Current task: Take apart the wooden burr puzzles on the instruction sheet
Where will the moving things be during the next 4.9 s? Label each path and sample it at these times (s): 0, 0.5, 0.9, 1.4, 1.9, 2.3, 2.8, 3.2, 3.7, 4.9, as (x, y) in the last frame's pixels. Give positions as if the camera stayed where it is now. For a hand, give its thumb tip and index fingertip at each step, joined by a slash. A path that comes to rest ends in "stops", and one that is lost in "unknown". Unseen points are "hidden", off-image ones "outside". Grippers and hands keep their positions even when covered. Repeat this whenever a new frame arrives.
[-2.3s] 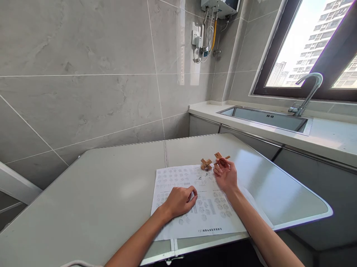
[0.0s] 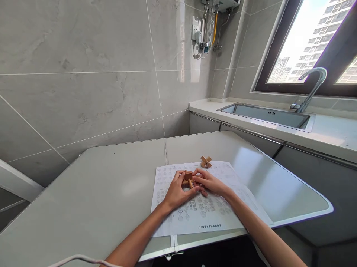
left hand: (200, 188)/(194, 174) (198, 187)/(194, 172) (199, 189)/(188, 168) (196, 185)/(193, 174) (197, 188)/(188, 169) (197, 190)/(188, 169) (198, 187)/(192, 175) (198, 188)/(191, 173) (198, 185)/(194, 172) (193, 179)/(191, 170)

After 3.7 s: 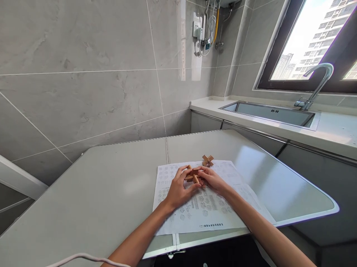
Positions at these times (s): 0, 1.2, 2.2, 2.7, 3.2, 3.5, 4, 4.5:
flat-slat wooden burr puzzle: (193, 176) (190, 177) (188, 178) (188, 179) (187, 179) (187, 179) (185, 176) (185, 176)
left hand: (200, 184)/(195, 171) (194, 178)/(192, 168) (199, 187)/(192, 173) (199, 189)/(194, 173) (197, 188)/(191, 175) (197, 188)/(190, 175) (194, 183)/(189, 173) unknown
right hand: (196, 171)/(196, 173) (195, 173)/(193, 174) (193, 174)/(193, 174) (193, 177)/(191, 176) stops

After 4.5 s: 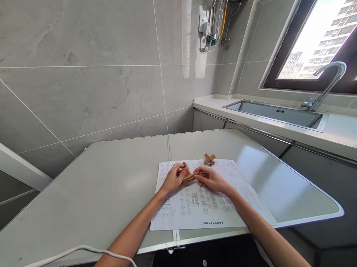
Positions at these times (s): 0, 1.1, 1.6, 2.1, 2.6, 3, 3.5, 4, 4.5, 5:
flat-slat wooden burr puzzle: (186, 174) (181, 170) (181, 169) (188, 168) (195, 169) (197, 174) (197, 175) (195, 173) stops
right hand: (195, 176)/(194, 176) (195, 172)/(195, 173) (194, 174)/(194, 176) (195, 175)/(195, 176) (195, 181)/(195, 158) (195, 185)/(192, 163) (194, 187)/(193, 167) (194, 185)/(195, 165) stops

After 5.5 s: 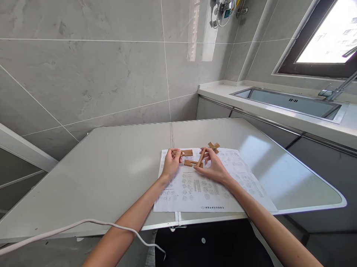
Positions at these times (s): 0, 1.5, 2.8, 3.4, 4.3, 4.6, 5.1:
flat-slat wooden burr puzzle: (192, 158) (193, 160) (193, 160) (194, 162) (195, 165) (193, 162) (180, 154)
left hand: (181, 149)/(179, 152) (187, 159)/(188, 155) (186, 160)/(188, 152) (192, 163)/(193, 158) (203, 177)/(201, 157) (200, 174)/(199, 156) (185, 157)/(181, 150)
right hand: (196, 167)/(201, 151) (193, 171)/(197, 152) (193, 171)/(195, 152) (193, 170)/(195, 154) (193, 171)/(194, 153) (194, 166)/(195, 153) (198, 161)/(197, 155)

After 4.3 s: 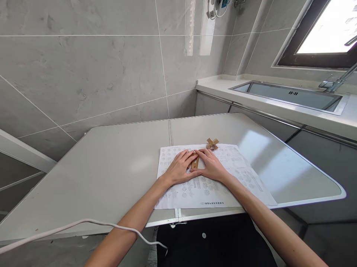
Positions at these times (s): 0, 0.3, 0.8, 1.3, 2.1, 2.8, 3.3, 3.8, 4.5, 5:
flat-slat wooden burr puzzle: (194, 162) (191, 159) (178, 152) (177, 149) (175, 152) (169, 153) stops
small square-bar wooden burr puzzle: (213, 144) (213, 144) (213, 144) (213, 144) (213, 144) (212, 143) (203, 144) (193, 154) (195, 156) (195, 157)
left hand: (202, 174)/(200, 154) (199, 171)/(197, 153) (183, 154)/(179, 147) (181, 154)/(180, 146) (180, 153)/(176, 151) (192, 163)/(196, 160) (193, 159)/(193, 155) (197, 160)/(194, 147) (200, 165)/(197, 150) (202, 165)/(194, 150)
right hand: (192, 168)/(192, 150) (193, 163)/(193, 150) (197, 158)/(195, 152) (200, 156)/(198, 154) (200, 155)/(199, 154) (210, 148)/(210, 143) (208, 143)/(206, 146) (199, 155)/(195, 156) (195, 164)/(194, 163) (196, 163)/(195, 157)

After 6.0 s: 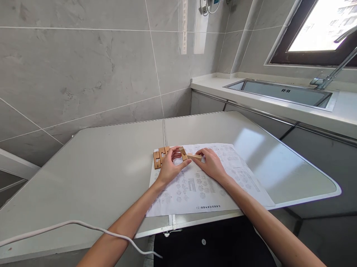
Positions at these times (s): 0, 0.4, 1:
right hand: (194, 158)/(196, 157) (191, 161)/(190, 157) (197, 150)/(198, 153)

